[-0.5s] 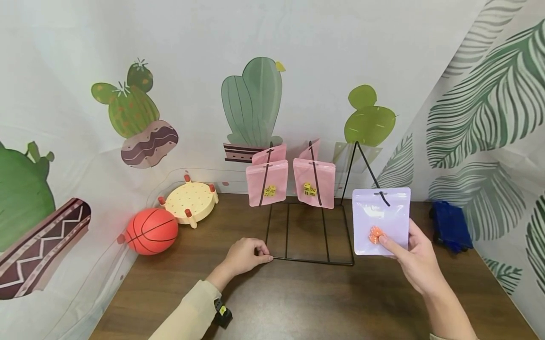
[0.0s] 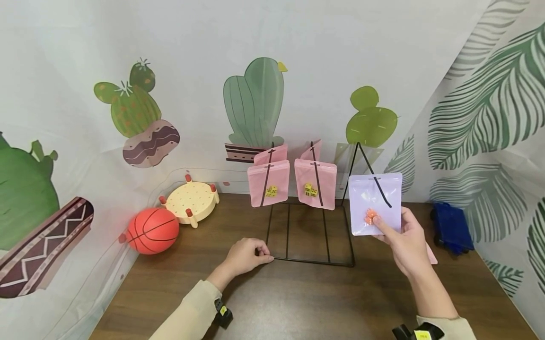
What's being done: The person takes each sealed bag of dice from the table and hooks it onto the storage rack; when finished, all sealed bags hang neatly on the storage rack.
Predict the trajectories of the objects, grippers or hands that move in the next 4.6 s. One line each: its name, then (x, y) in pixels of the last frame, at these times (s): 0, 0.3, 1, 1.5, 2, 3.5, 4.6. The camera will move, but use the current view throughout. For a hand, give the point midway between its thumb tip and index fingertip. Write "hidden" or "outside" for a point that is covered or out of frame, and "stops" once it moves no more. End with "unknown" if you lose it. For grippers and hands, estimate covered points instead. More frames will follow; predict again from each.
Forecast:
purple sealed bag of orange dice: (376, 204) (370, 191) (361, 174) stops
pink sealed bag of yellow dice: (430, 253) (430, 253) (430, 253) (430, 253) (402, 239) (407, 247) (404, 255)
right hand: (381, 215) (378, 203) (366, 191) (377, 207) (400, 227) (420, 250) (421, 261)

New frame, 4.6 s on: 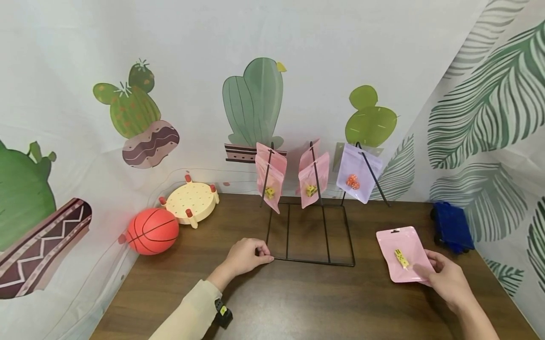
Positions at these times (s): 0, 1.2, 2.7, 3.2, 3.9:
pink sealed bag of yellow dice: (404, 254) (404, 242) (388, 229) (378, 211) (369, 193)
right hand: (421, 260) (419, 253) (405, 240) (393, 223) (380, 203)

